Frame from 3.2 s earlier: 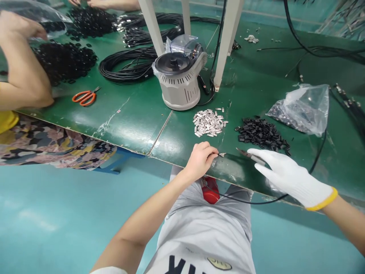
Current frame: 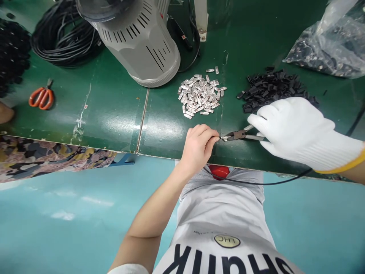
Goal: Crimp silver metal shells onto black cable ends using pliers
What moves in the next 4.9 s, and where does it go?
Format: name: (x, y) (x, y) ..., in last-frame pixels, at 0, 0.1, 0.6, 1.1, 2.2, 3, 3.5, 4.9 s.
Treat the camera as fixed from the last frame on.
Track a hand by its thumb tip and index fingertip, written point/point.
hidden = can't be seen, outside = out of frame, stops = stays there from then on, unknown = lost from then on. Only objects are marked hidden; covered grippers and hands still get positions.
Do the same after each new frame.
black cable with silver connector: (275, 183) (275, 183) (275, 183) (276, 185) (277, 186) (280, 186) (281, 187) (269, 186)
right hand: (264, 133)/(262, 127) (263, 132)/(261, 126) (259, 135)/(260, 127) (260, 136)/(256, 124) (258, 139)/(260, 135) (261, 140)/(266, 136) (261, 145)/(261, 141) unknown

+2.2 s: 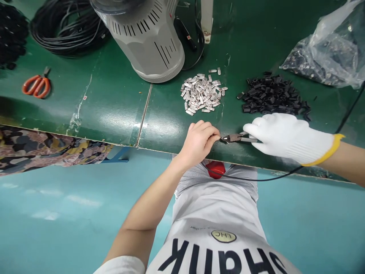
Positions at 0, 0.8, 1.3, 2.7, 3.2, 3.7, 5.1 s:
black cable with silver connector: (271, 179) (273, 179) (275, 180) (264, 179) (265, 179) (267, 179) (268, 179)

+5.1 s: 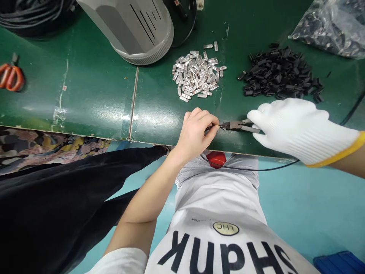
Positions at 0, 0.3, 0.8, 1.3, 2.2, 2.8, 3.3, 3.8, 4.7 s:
metal pliers with dark green handles: (237, 126) (238, 126) (238, 126) hidden hidden (239, 126) (257, 138) (247, 176) (250, 187)
black cable with silver connector: (274, 169) (272, 168) (270, 167) (269, 166) (269, 166) (280, 172) (361, 156) (320, 179) (313, 179)
left hand: (216, 124)/(218, 128) (217, 124)/(218, 128) (217, 124)/(217, 128) (217, 124)/(217, 128) (216, 125)/(217, 128) (215, 126)/(217, 130) (220, 140)/(223, 139) (227, 157)/(234, 155) (230, 177)/(243, 179)

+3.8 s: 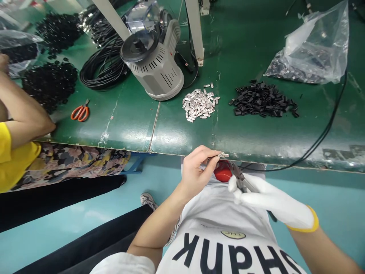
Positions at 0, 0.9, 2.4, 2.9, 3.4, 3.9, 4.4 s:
metal pliers with dark green handles: (239, 176) (242, 186) (243, 195) (243, 194) (243, 194) (242, 201) (242, 204)
black cable with silver connector: (282, 168) (281, 170) (274, 176) (272, 173) (271, 173) (269, 174) (270, 177)
left hand: (219, 158)/(223, 156) (223, 174)/(232, 174) (222, 186)/(225, 191) (222, 181)/(227, 183) (219, 182)/(225, 186) (216, 186)/(220, 193) (219, 191)/(222, 194)
right hand: (239, 198)/(233, 192) (250, 206)/(248, 210) (253, 209)/(254, 224) unknown

